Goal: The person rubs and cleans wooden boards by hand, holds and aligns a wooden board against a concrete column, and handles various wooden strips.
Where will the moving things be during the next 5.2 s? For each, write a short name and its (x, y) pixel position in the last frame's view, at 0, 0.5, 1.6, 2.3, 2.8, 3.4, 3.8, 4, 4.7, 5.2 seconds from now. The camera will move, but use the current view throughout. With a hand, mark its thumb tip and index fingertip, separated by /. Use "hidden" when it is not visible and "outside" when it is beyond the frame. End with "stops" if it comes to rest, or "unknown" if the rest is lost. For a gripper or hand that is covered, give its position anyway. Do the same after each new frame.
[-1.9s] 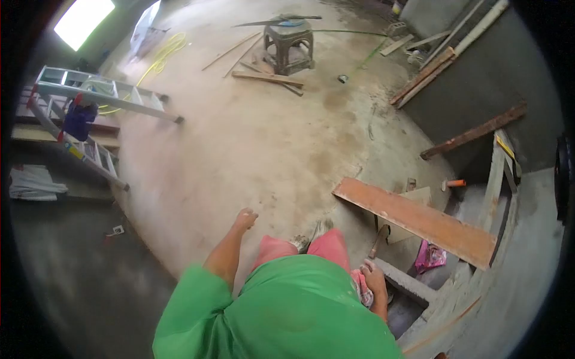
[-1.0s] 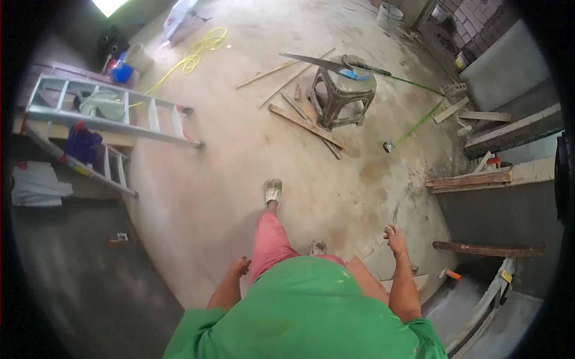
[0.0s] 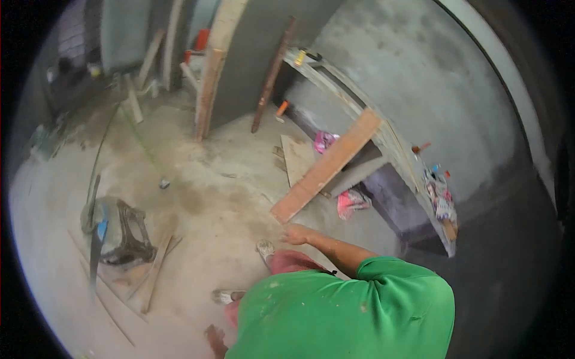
wide reddish-brown plywood board: (327, 167) (327, 167) (327, 167) (305, 137) (315, 169) (322, 185) (313, 197) (314, 199) (306, 175) (326, 137)
left hand: (212, 323)/(214, 324) (200, 289)/(201, 290) (368, 120)/(368, 111) (366, 101)/(364, 98) (393, 141)/(391, 138) (394, 172)/(394, 169) (392, 190)/(392, 187) (395, 194)/(395, 191) (383, 229)/(378, 228) (370, 227)/(364, 225)
right hand: (281, 241)/(280, 236) (321, 251)/(322, 251) (387, 214)/(385, 218) (382, 228)/(382, 231) (381, 189)/(380, 191) (381, 188)/(377, 190) (386, 188)/(379, 180) (385, 188)/(383, 179) (383, 167)/(382, 163) (392, 143)/(390, 148)

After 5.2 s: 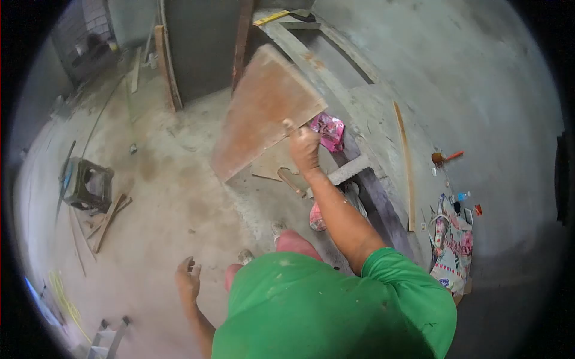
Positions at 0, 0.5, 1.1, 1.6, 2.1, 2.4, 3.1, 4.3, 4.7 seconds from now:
wide reddish-brown plywood board: (263, 114) (311, 131) (312, 146) stops
narrow pale plywood strip: (408, 163) (408, 163) (404, 165) (415, 166) (321, 113) (228, 122) (194, 129) (152, 122) (127, 96)
left hand: (198, 266)/(191, 258) (219, 238)/(213, 231) (239, 214)/(235, 211) (248, 197)/(245, 193) (263, 133)/(262, 132) (221, 112)/(230, 113) (156, 112)/(171, 110) (133, 107)/(144, 104) (119, 82)/(123, 83)
right hand: (284, 125)/(294, 136) (363, 114)/(361, 121) (405, 164)/(413, 164) (421, 171)/(420, 172) (332, 159)/(328, 161) (263, 173)/(268, 172) (204, 148)/(211, 148) (150, 113)/(140, 125) (120, 90)/(118, 102)

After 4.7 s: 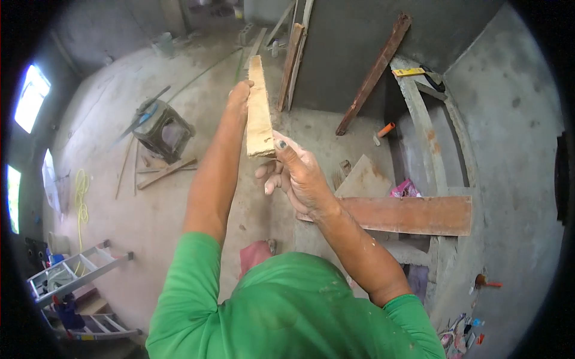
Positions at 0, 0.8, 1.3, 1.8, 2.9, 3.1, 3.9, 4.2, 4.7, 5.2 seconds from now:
narrow pale plywood strip: (259, 103) (243, 95) (241, 94) (245, 96) (265, 102) (275, 97) (291, 112) (306, 124) (445, 172) (433, 312)
left hand: (255, 82)/(258, 84) (217, 72)/(238, 76) (213, 74)/(236, 81) (235, 76)/(239, 78) (249, 78)/(256, 77) (260, 71)/(262, 71) (273, 71)/(280, 79) (308, 119)/(307, 116) (436, 210)/(433, 196) (436, 308)/(445, 306)
right hand: (282, 142)/(263, 136) (261, 132)/(248, 126) (255, 133)/(246, 127) (255, 142)/(248, 135) (299, 167)/(293, 162) (312, 182)/(309, 175) (329, 209)/(333, 196) (325, 190)/(329, 183) (413, 231)/(411, 228) (382, 341)/(386, 341)

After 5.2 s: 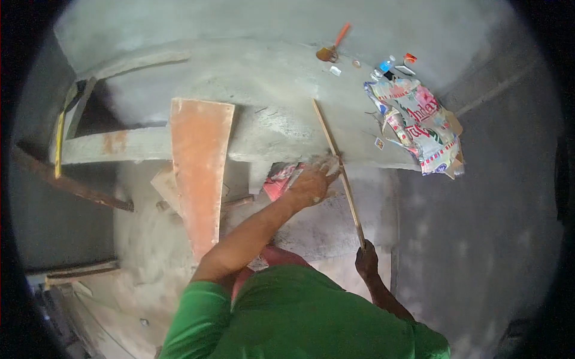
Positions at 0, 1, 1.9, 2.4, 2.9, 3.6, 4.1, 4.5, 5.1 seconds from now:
narrow pale plywood strip: (343, 175) (305, 130) (198, 310) outside outside (101, 355) hidden hidden hidden
left hand: (336, 190)/(340, 168) (307, 128)/(303, 107) (129, 323)/(132, 299) outside outside (107, 353)/(111, 349) (76, 340)/(70, 336) unknown
right hand: (359, 248)/(363, 240) (325, 200)/(328, 198) (317, 291)/(302, 288) outside outside (89, 358)/(89, 353) unknown

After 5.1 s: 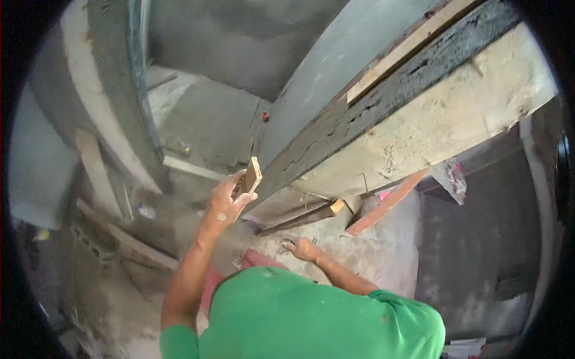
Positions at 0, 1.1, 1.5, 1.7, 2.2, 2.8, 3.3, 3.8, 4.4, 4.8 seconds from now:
narrow pale plywood strip: (249, 180) (283, 112) (242, 67) (231, 67) (229, 86) (240, 97) (239, 101) (227, 92) (228, 80) (242, 65)
left hand: (254, 195)/(244, 173) (285, 120)/(287, 105) (257, 28)/(251, 30) (240, 20)/(238, 27) (229, 70)/(242, 73) (224, 74)/(244, 82) (228, 79)/(244, 86) (233, 82)/(239, 84) (236, 69)/(241, 72) (245, 61)/(246, 63)
right hand: (285, 247)/(285, 239) (270, 233)/(273, 233) (227, 160)/(245, 151) (229, 153)/(242, 150) (238, 65)/(228, 72) (259, 69)/(243, 77) (258, 70)/(242, 79) (250, 80)/(224, 79) (234, 69)/(224, 71) (267, 50)/(251, 59)

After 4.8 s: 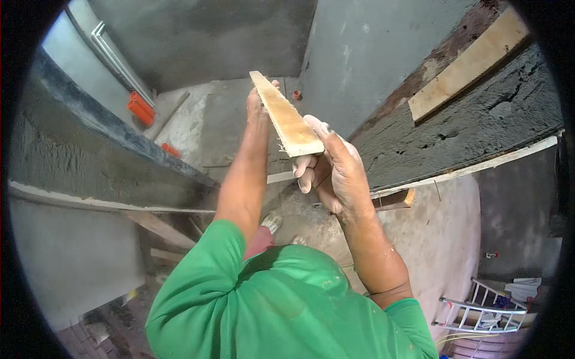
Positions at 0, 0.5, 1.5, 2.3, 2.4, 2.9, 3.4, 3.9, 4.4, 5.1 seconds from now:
narrow pale plywood strip: (279, 109) (282, 113) (276, 107) (268, 107) (268, 108) (271, 113) (275, 117) (283, 118) (276, 114) (279, 148)
left hand: (270, 84)/(272, 85) (272, 78)/(277, 80) (256, 72)/(264, 74) (244, 70)/(264, 66) (244, 70)/(266, 66) (245, 74)/(271, 69) (254, 74)/(277, 77) (259, 73)/(273, 75) (264, 87)/(275, 89) (270, 176)/(263, 153)
right hand: (327, 128)/(301, 125) (335, 145)/(310, 131) (302, 163)/(311, 136) (280, 186)/(291, 163) (279, 188)/(290, 165) (279, 199)/(291, 182) (290, 203)/(303, 187) (308, 218)/(314, 207) (321, 206)/(326, 194) (307, 169)/(316, 143)

